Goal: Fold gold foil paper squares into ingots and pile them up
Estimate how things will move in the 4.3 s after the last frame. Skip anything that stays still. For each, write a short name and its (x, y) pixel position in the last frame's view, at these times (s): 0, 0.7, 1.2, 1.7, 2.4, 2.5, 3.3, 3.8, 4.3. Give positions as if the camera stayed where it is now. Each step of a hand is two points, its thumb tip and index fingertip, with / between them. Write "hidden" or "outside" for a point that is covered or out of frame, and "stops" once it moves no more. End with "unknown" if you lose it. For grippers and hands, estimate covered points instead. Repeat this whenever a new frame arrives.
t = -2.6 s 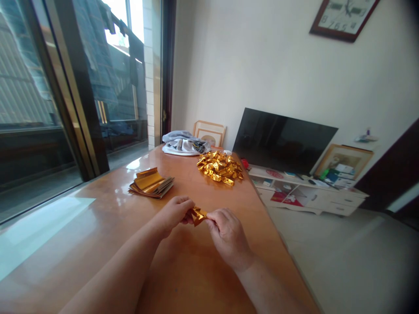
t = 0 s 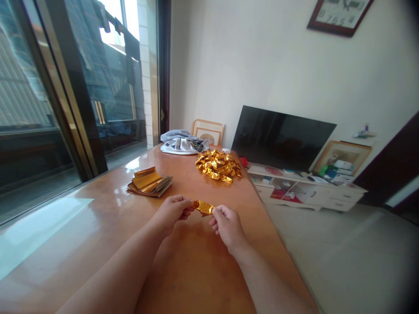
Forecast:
left hand: (196, 202)/(192, 207) (201, 201)/(203, 201) (201, 200)/(203, 208) (207, 212)/(206, 208) (207, 210)/(206, 207) (208, 210)/(206, 208) (209, 208)/(207, 206) (212, 212)/(208, 208) (208, 208)/(206, 206)
right hand: (215, 210)/(213, 219) (215, 209)/(213, 215) (214, 207)/(215, 202) (214, 208)/(213, 209) (211, 211)/(212, 211) (211, 211)/(212, 212) (215, 211)/(213, 216) (217, 212)/(215, 214) (217, 208)/(215, 210)

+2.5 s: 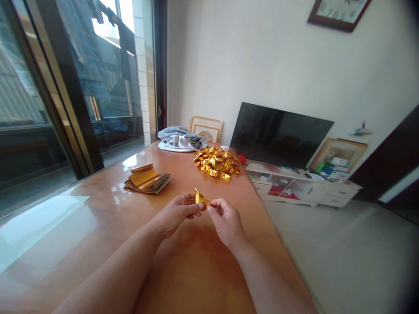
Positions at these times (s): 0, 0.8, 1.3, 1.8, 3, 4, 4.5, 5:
folded gold foil ingot: (201, 200) (202, 200) (202, 201) (202, 200) (203, 195) (206, 207) (206, 212) (206, 211)
left hand: (206, 207)/(205, 205) (207, 205)/(205, 203) (210, 209)/(206, 205) (207, 205)/(204, 203) (196, 198)/(200, 196) (203, 200)/(200, 202) (207, 205)/(207, 204) (206, 207)/(205, 211)
right hand: (209, 208)/(210, 208) (213, 208)/(211, 213) (215, 209)/(213, 211) (215, 205)/(213, 207) (218, 200)/(219, 205) (212, 205)/(210, 208) (211, 207)/(208, 213) (211, 209)/(209, 215)

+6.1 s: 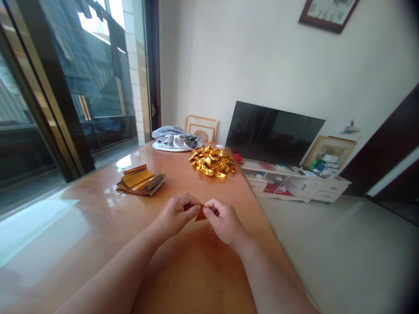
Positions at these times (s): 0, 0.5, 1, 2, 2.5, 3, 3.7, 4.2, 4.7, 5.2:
folded gold foil ingot: (200, 213) (200, 215) (200, 216) (201, 218) (202, 225) (204, 227) (203, 227) (198, 214) (200, 206) (197, 199)
left hand: (199, 208)/(201, 212) (197, 208)/(198, 212) (196, 209)/(196, 212) (201, 209)/(200, 208) (203, 215)/(201, 216) (203, 217)/(201, 218) (203, 216)/(202, 219) (202, 204)/(199, 209) (191, 192)/(193, 196) (191, 196)/(192, 200)
right hand: (206, 210)/(204, 215) (205, 211)/(204, 216) (204, 212)/(202, 216) (207, 212)/(207, 217) (207, 211)/(209, 221) (207, 214)/(210, 221) (207, 215)/(209, 219) (202, 214)/(206, 216) (207, 208)/(210, 214) (209, 205)/(206, 204)

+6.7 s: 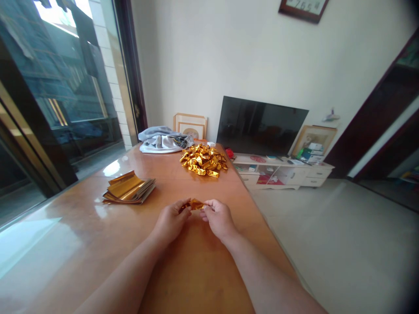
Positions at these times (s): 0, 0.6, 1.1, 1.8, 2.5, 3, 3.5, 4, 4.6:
folded gold foil ingot: (196, 204) (196, 206) (195, 206) (194, 204) (198, 203) (198, 205) (193, 203) (187, 200) (186, 201)
left hand: (194, 209)/(194, 200) (191, 208)/(192, 200) (189, 208)/(191, 201) (187, 209)/(187, 197) (188, 203)/(192, 200) (190, 204)/(194, 198) (184, 200)/(189, 198) (178, 198)/(183, 197) (177, 198)/(181, 197)
right hand: (204, 206)/(202, 206) (203, 209)/(198, 208) (205, 209)/(203, 211) (207, 208)/(204, 214) (211, 204)/(208, 210) (209, 206)/(207, 211) (206, 203)/(203, 212) (199, 205)/(199, 198) (195, 205)/(198, 206)

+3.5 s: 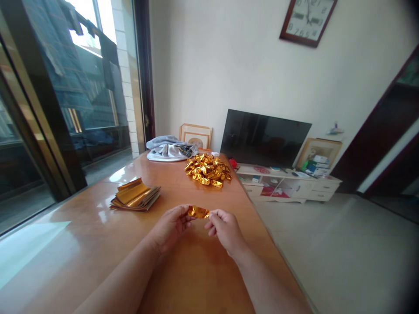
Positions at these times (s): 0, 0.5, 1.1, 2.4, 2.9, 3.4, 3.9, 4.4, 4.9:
left hand: (190, 208)/(194, 207) (184, 207)/(189, 206) (183, 206)/(187, 206) (179, 202)/(182, 204) (180, 202)/(183, 206) (181, 202)/(183, 206) (172, 199)/(173, 203) (138, 193)/(142, 194) (126, 195)/(125, 192)
right hand: (211, 213)/(208, 222) (204, 214)/(204, 207) (200, 214)/(203, 216) unknown

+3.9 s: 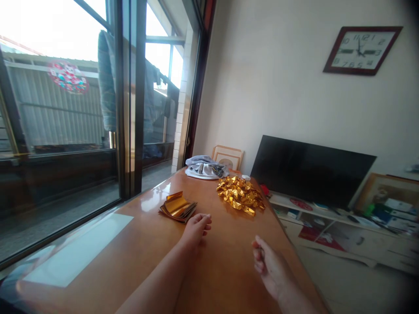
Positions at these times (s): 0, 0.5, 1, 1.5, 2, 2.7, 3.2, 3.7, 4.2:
gold foil square with white back: (177, 205) (177, 205) (177, 205) (176, 202) (177, 203) (225, 235) (235, 255) (236, 251) (236, 248)
left hand: (212, 216)/(211, 220) (186, 204)/(188, 206) (176, 204)/(175, 201) (184, 213)/(184, 215) (180, 211)/(179, 211) (219, 220)/(215, 220) (234, 252)/(230, 244) (232, 272)/(232, 272) (232, 266)/(229, 273)
right hand: (255, 238)/(252, 246) (248, 247)/(255, 261) (247, 250)/(253, 264) (247, 250)/(254, 264) (248, 249)/(256, 264) (247, 248)/(248, 229) (250, 254)/(246, 240) (254, 256)/(251, 252) (254, 272)/(254, 276)

